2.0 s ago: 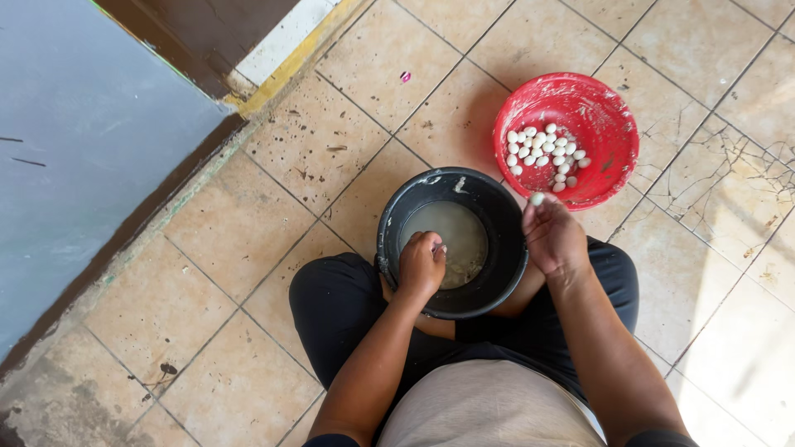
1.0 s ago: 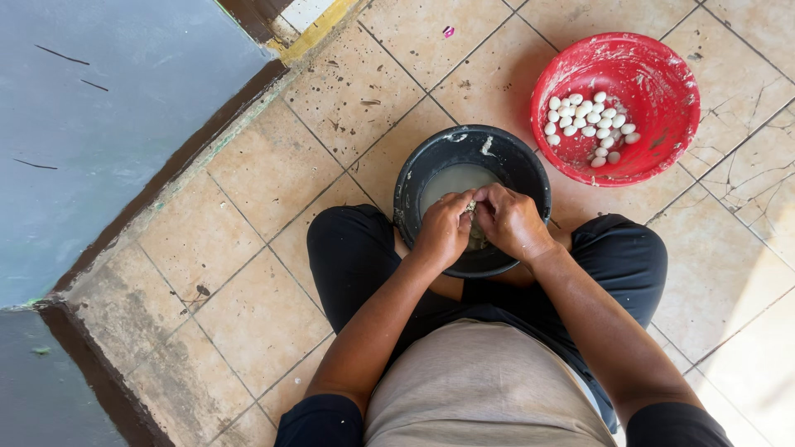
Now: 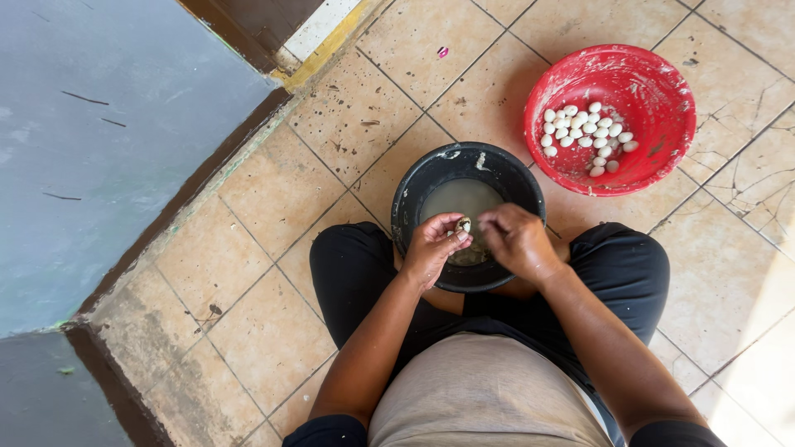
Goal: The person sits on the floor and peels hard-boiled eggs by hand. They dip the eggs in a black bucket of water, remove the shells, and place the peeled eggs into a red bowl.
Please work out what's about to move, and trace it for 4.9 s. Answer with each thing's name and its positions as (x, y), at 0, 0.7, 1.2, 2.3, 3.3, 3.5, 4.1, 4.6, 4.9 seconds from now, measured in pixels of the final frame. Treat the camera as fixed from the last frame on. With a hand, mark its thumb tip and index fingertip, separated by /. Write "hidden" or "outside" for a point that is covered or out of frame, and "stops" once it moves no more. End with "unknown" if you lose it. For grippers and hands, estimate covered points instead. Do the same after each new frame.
left hand: (465, 232)/(466, 218) (472, 245)/(470, 226) (474, 249)/(474, 232) (464, 243)/(459, 229) (464, 242)/(465, 225) (468, 246)/(469, 228) (468, 244)/(472, 227) (459, 236)/(467, 227) (465, 239)/(463, 228)

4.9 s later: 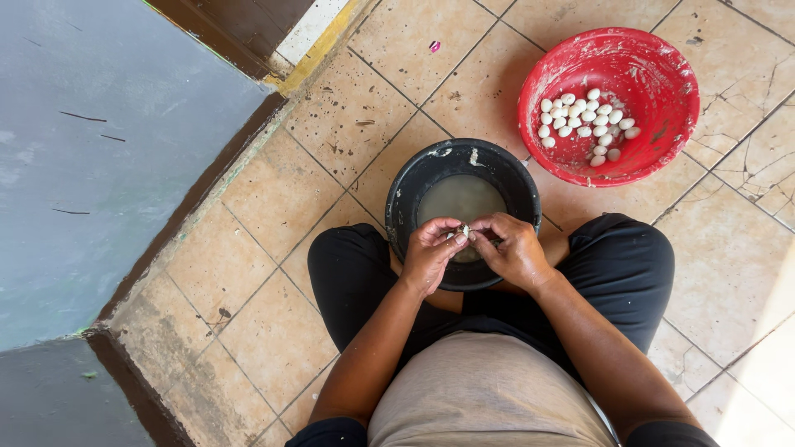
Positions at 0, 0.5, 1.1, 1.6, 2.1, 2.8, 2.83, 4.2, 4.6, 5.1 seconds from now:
small boiled quail egg: (463, 231) (468, 237) (463, 236) (472, 232) (474, 233) (470, 240) (469, 240) (497, 244) (516, 220) (539, 191)
left hand: (461, 236)/(459, 225) (460, 238)/(467, 226) (455, 231)/(461, 226) (462, 237)/(460, 226) (463, 234)/(466, 224) (461, 234)/(466, 230) (462, 234)/(466, 231) (460, 240)/(460, 225) (440, 221)/(453, 206) (427, 204)/(438, 189)
right hand: (474, 236)/(474, 228) (483, 233)/(478, 230) (498, 221)/(497, 217) (478, 234)/(477, 226) (477, 232)/(480, 226) (462, 240)/(461, 232) (462, 240)/(460, 232) (496, 216)/(483, 219) (509, 234)/(518, 227) (558, 173)/(559, 176)

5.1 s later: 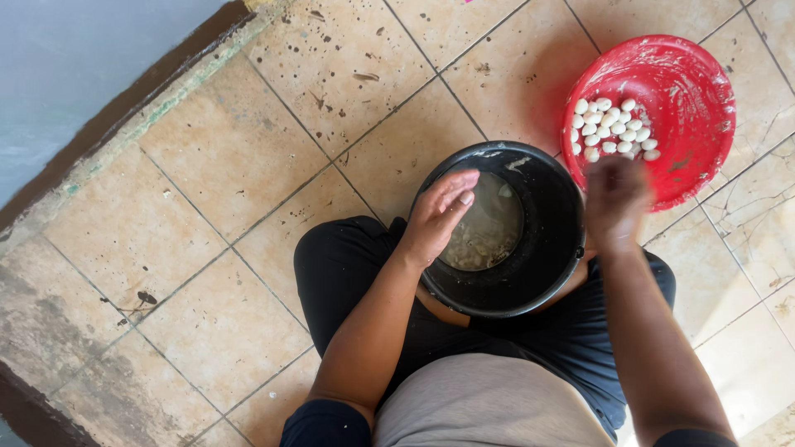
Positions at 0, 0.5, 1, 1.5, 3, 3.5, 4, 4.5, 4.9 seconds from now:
small boiled quail egg: (565, 179) (588, 148) stops
small boiled quail egg: hidden hidden hidden hidden (491, 216) (497, 230) (499, 225) (499, 221) (509, 228)
left hand: (471, 193)/(478, 173) (443, 186)/(451, 167) (456, 192)/(461, 173) (478, 229)/(481, 218) (490, 219)/(490, 205) (488, 224)/(491, 210) (492, 229)/(499, 213) (494, 230)/(500, 214) (505, 237)/(516, 226)
right hand: (596, 170)/(596, 173) (464, 235)/(465, 235) (460, 263)/(450, 252) (456, 265)/(452, 259) (508, 216)/(506, 211) (520, 235)/(521, 226) (519, 220)/(519, 213) (511, 229)/(510, 219) (514, 227)/(516, 219)

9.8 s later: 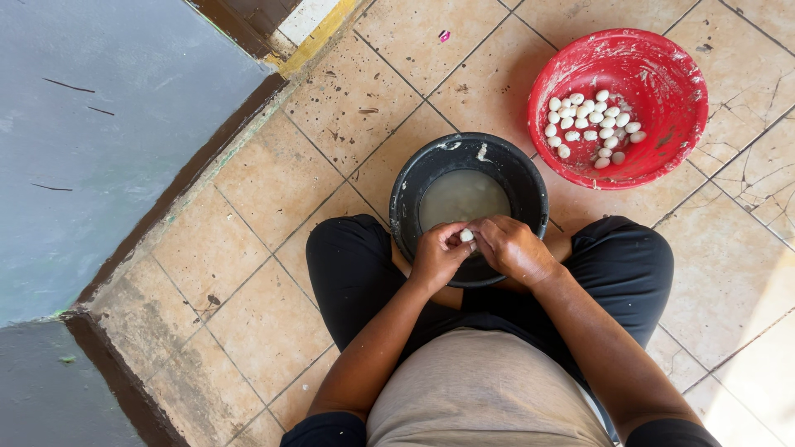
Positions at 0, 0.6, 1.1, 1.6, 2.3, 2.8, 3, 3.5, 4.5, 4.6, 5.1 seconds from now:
left hand: (474, 244)/(473, 226) (478, 247)/(477, 231) (476, 248)/(480, 226) (459, 231)/(464, 214) (461, 229)/(470, 216) (460, 231)/(463, 222) (462, 231)/(460, 224) (464, 233)/(460, 225) (472, 242)/(473, 232) stops

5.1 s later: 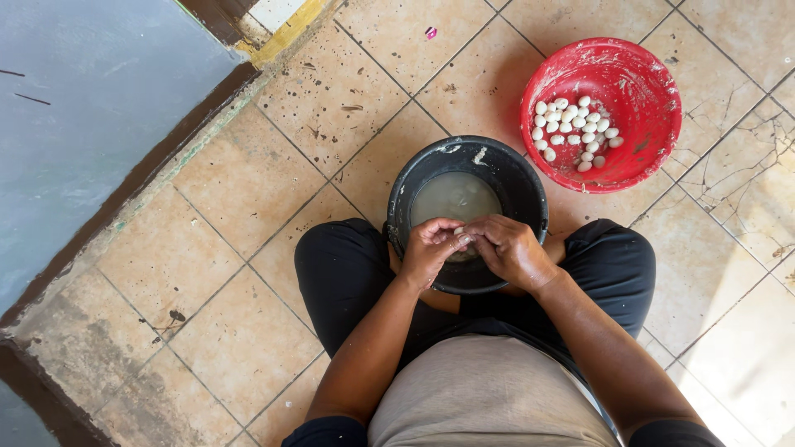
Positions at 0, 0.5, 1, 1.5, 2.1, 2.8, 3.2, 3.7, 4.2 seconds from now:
small boiled quail egg: (461, 232) (460, 224) (457, 222) (464, 227) (470, 227) (531, 188) (573, 161) stops
left hand: (463, 236)/(464, 225) (449, 230)/(457, 209) (454, 228)/(462, 217) (457, 230)/(468, 222) (461, 230)/(469, 218) (427, 186)/(421, 167) (405, 177)/(411, 164) (422, 188)/(424, 175) (461, 199)/(459, 178)
right hand: (472, 236)/(468, 230) (495, 213)/(492, 205) (466, 236)/(464, 226) (477, 227)/(473, 220) (488, 216)/(486, 210) (557, 156)/(553, 161) (481, 181)/(479, 178) (467, 223)/(462, 214) (489, 228)/(484, 225)

